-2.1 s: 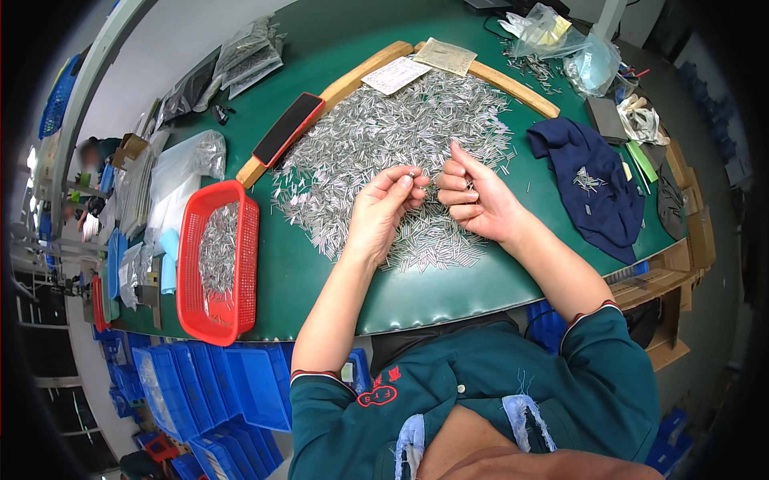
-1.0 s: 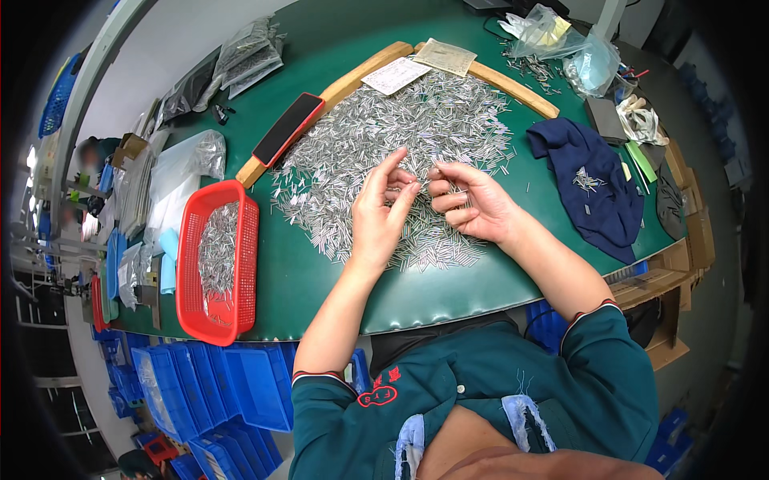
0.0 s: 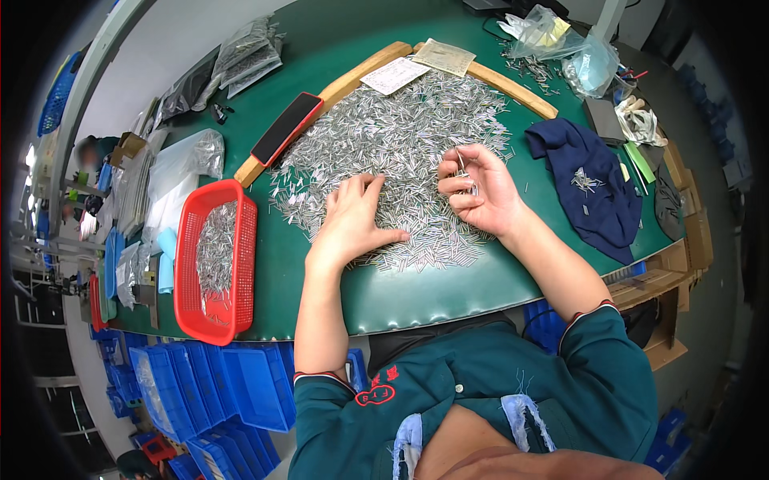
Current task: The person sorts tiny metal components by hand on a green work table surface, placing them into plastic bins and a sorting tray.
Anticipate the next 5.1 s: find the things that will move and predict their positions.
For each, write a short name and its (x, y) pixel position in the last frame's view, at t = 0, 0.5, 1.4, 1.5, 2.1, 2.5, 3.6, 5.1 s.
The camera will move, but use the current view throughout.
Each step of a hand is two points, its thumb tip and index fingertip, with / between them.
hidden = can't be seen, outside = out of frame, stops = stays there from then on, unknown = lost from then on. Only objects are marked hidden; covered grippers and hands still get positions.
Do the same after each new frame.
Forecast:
handful of metal pins: (470, 186) (475, 177) hidden hidden hidden hidden hidden (461, 206)
left hand: (404, 228)/(387, 174) (403, 191)/(403, 183) (418, 191)/(418, 179) (417, 188)/(417, 176) (416, 187)/(417, 170) (412, 184)/(415, 167) (413, 185)/(418, 166) (400, 200)/(419, 175)
right hand: (459, 149)/(454, 155) (476, 136)/(473, 143) (423, 174)/(429, 192) (424, 174)/(427, 189) (427, 177)/(419, 182) (429, 175)/(419, 177) (426, 183)/(418, 179) (433, 174)/(431, 188)

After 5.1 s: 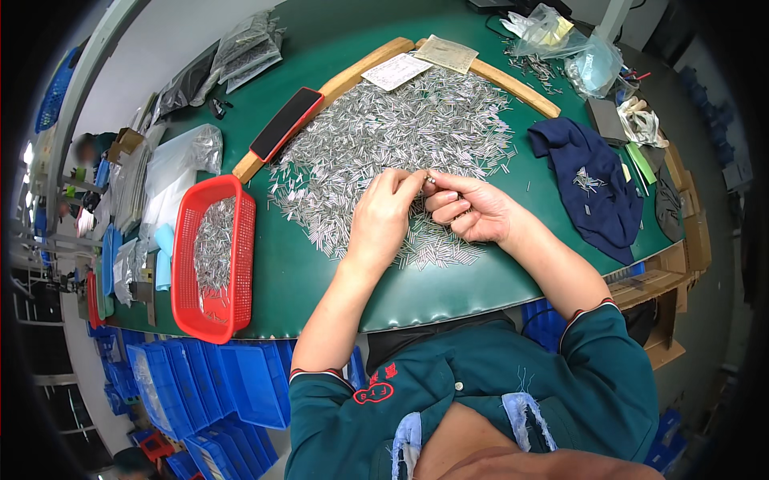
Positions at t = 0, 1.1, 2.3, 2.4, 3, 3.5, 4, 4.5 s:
handful of metal pins: (463, 204) hidden (469, 189) (466, 189) (467, 185) hidden hidden hidden
small bunch of metal pins: hidden hidden hidden hidden (406, 171) (419, 173) (418, 183) (424, 179)
left hand: (401, 197)/(420, 172) (414, 182)/(411, 149) (436, 204)/(417, 164) (434, 200)/(426, 176) (411, 180)/(409, 170) (414, 183)/(414, 172) (420, 190)/(422, 180) (419, 184)/(421, 176)
right hand: (434, 171)/(433, 185) (431, 169)/(429, 185) (449, 148)/(444, 161) (449, 147)/(445, 160) (448, 149)/(445, 166) (430, 170)/(422, 181) (423, 186)/(425, 183) (431, 172)/(422, 176)

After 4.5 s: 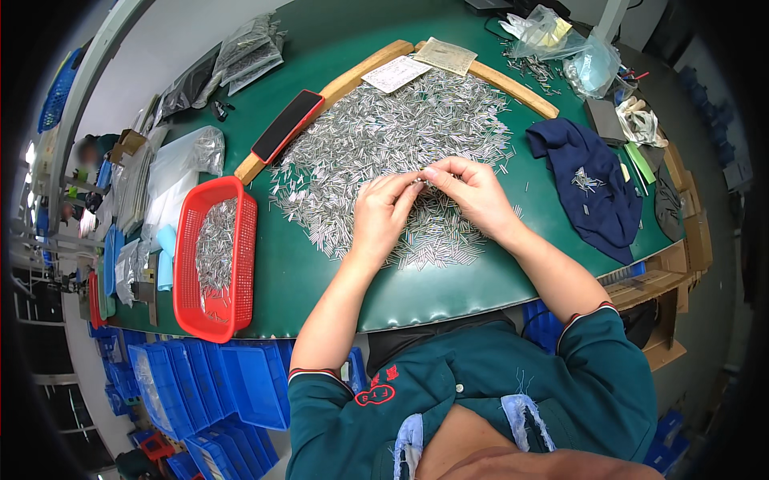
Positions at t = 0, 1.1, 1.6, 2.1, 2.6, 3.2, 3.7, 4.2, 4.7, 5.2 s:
small bunch of metal pins: (423, 180) (440, 162) hidden hidden hidden hidden hidden hidden hidden hidden
left hand: (418, 186)/(420, 177) (417, 187)/(413, 172) (414, 202)/(407, 181) (411, 183)/(413, 174) (418, 187)/(421, 174) (412, 180)/(415, 162) (416, 184)/(419, 162) (428, 194)/(427, 168) (431, 196)/(426, 175) (421, 186)/(427, 172)
right hand: (430, 173)/(421, 177) (446, 152)/(444, 167) (461, 140)/(456, 157) (428, 170)/(430, 182) (424, 171)/(425, 181) (429, 173)/(419, 177) (428, 179)/(421, 178) (425, 178)/(423, 187) (434, 171)/(431, 185) (436, 168)/(437, 181)

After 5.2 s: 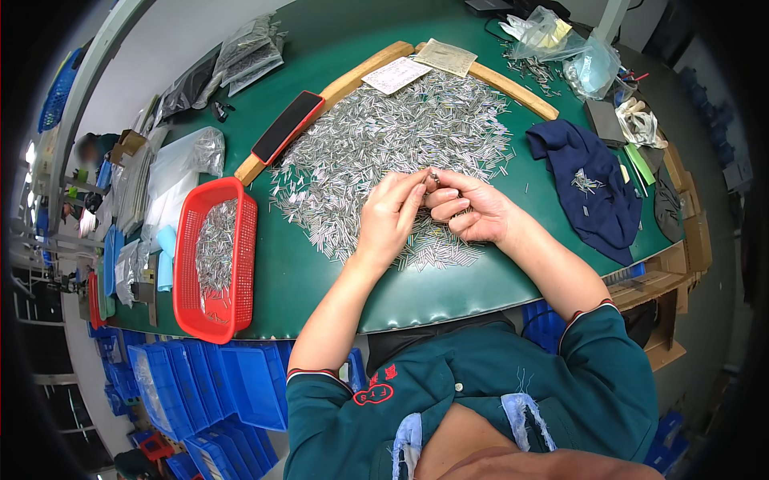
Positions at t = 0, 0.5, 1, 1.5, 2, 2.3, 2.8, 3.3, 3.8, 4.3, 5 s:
handful of metal pins: (464, 204) (461, 196) (468, 193) (467, 186) hidden hidden hidden hidden (466, 196) (465, 194) hidden
left hand: (421, 187)/(427, 173) (415, 185)/(423, 170) (427, 200)/(409, 158) (414, 194)/(412, 185) (416, 186)/(416, 177) (417, 187)/(419, 172) (416, 185)/(418, 167) stops
right hand: (436, 169)/(437, 182) (444, 159)/(442, 178) (444, 158)/(437, 169) (454, 148)/(449, 157) (427, 174)/(425, 189) (428, 172)/(426, 182) (431, 170)/(419, 177) (429, 176)/(421, 180) (440, 164)/(436, 173) (450, 156)/(442, 170) (429, 174)/(422, 180)

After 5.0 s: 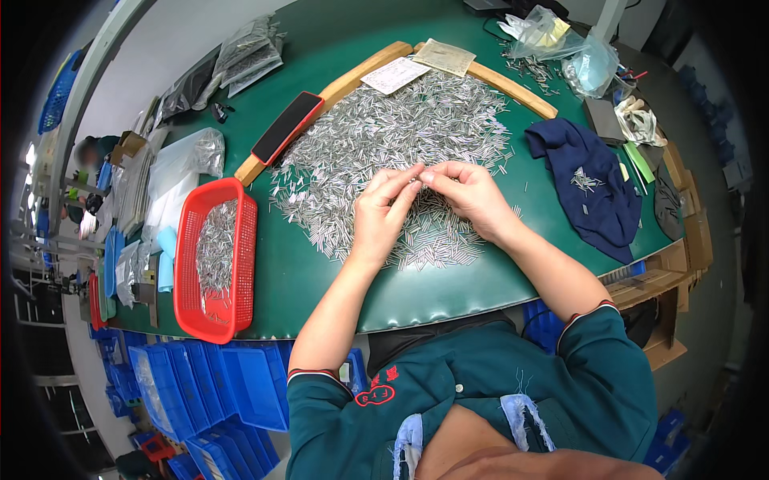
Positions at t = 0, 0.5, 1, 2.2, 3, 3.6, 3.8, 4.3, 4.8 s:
left hand: (417, 187)/(419, 166) (412, 182)/(415, 165) (411, 182)/(414, 166) (416, 186)/(421, 161) (411, 216)/(385, 169) (407, 184)/(406, 175) (409, 182)/(410, 172) stops
right hand: (428, 173)/(421, 180) (447, 150)/(449, 159) (546, 69)/(555, 81) (426, 179)/(422, 178) (447, 149)/(443, 164) (456, 143)/(449, 162) (432, 165)/(432, 182) (422, 173)/(420, 181) (429, 172)/(419, 180)

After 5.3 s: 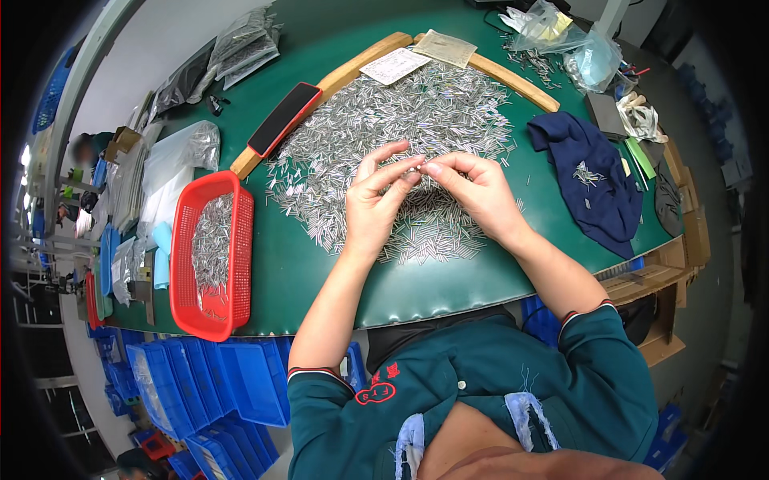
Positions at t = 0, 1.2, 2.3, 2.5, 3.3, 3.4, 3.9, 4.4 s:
handful of metal pins: hidden (464, 200) (460, 204) (460, 204) (459, 192) (462, 190) (465, 193) (471, 183)
left hand: (413, 176)/(417, 156) (423, 187)/(426, 165) (419, 186)/(419, 169) (419, 186)/(420, 169) (423, 184)/(425, 156) (423, 185)/(416, 146) (437, 199)/(414, 145) (420, 192)/(417, 178)
right hand: (433, 170)/(423, 173) (430, 164)/(432, 179) (431, 166)/(430, 180) (431, 165)/(430, 180) (442, 148)/(442, 178) (441, 148)/(440, 175) (435, 157)/(433, 172) (454, 137)/(452, 152)

